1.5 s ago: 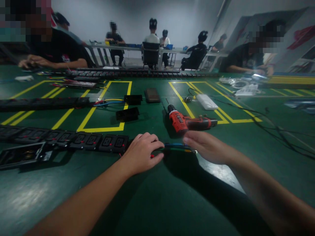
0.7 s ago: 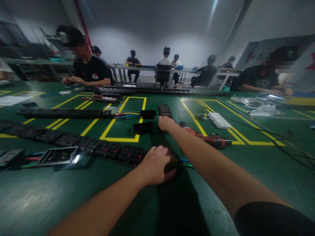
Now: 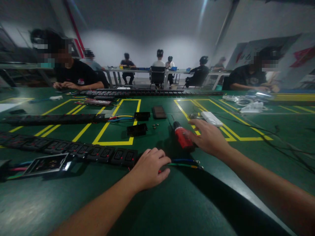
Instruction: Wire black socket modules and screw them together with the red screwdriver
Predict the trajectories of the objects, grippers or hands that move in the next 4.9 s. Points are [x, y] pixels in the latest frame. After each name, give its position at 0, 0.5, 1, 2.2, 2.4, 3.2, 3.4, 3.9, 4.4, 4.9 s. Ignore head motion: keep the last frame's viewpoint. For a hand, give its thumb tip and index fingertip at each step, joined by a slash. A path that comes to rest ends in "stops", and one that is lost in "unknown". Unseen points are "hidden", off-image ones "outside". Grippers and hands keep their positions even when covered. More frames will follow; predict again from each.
black socket module strip with colored wires: [96, 153] [119, 156] [119, 156] [119, 156] [113, 157] [55, 153] [46, 149] [83, 153] [93, 137] [106, 137]
black end housing: [137, 130] [137, 130] [137, 130] [195, 150] [208, 152] [201, 166] [199, 169] [181, 172] [179, 167] [182, 168]
left hand: [169, 170]/[171, 164] [159, 151]/[158, 141] [134, 136]/[131, 123] [165, 163]/[166, 143] [155, 171]/[157, 157] [122, 155]/[131, 149] [114, 154]/[123, 149] [159, 165]/[162, 159] [160, 166]/[162, 164] [160, 166]/[161, 164]
right hand: [186, 131]/[188, 123] [197, 142]/[192, 135] [200, 149]/[193, 136] [197, 159]/[192, 139] [212, 161]/[204, 142] [207, 175]/[198, 156] [203, 178]/[194, 158] [188, 180]/[177, 161] [188, 173]/[178, 154] [191, 175]/[182, 156]

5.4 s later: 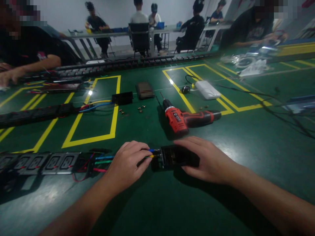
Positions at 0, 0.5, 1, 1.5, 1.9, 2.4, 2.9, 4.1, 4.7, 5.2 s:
black socket module strip with colored wires: [27, 163] [39, 160] [53, 162] [34, 163] [38, 163] [36, 161] [34, 161] [37, 161] [24, 162] [7, 166]
black end housing: [175, 157] [176, 158] [176, 156] [177, 155] [179, 154] [179, 154] [173, 156] [169, 160] [169, 158] [170, 157]
right hand: [186, 164]/[173, 144] [185, 163]/[173, 143] [185, 165]/[174, 143] [186, 163]/[175, 143] [187, 163]/[177, 144] [186, 162]/[176, 143] [182, 164]/[171, 144] [175, 171]/[163, 147] [183, 152]/[176, 129] [142, 118]/[140, 110]

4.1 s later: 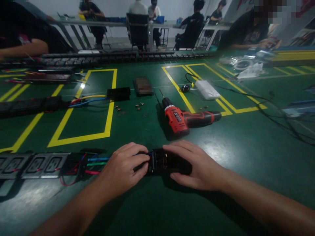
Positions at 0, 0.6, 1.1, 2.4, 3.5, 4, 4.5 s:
black socket module strip with colored wires: [14, 165] [1, 165] outside outside stops
red cordless screwdriver: [178, 119] [178, 119] [178, 119] [178, 119] [178, 118] [225, 113] [268, 150]
small brass screw: hidden hidden hidden [168, 177] [147, 199] [145, 199] [129, 153]
left hand: [146, 162]/[150, 161] [148, 163]/[150, 161] [146, 159]/[148, 157] [162, 186]/[171, 187] [150, 208]/[145, 199] [148, 207]/[143, 198] [131, 158]/[124, 156]
right hand: [175, 174]/[163, 149] [184, 155]/[179, 131] [140, 116]/[138, 108] [175, 188]/[172, 187] [182, 120]/[183, 115] [206, 130]/[193, 119] [218, 159]/[211, 142]

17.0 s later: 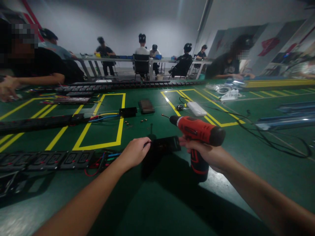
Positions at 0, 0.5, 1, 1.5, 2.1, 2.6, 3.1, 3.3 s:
red cordless screwdriver: [198, 131] [200, 132] [199, 130] [198, 130] [208, 134] [213, 154] [219, 181] [209, 182]
small brass screw: [163, 115] [160, 115] [160, 114] [159, 115] [160, 104] [157, 122] [155, 143] [154, 144]
left hand: [150, 143]/[153, 145] [149, 144]/[154, 138] [151, 147]/[158, 140] [164, 153]/[157, 138] [162, 149]/[155, 134] stops
right hand: [184, 144]/[181, 139] [186, 146]/[182, 138] [187, 142]/[182, 137] [186, 143]/[182, 137] [192, 146]/[188, 138] unknown

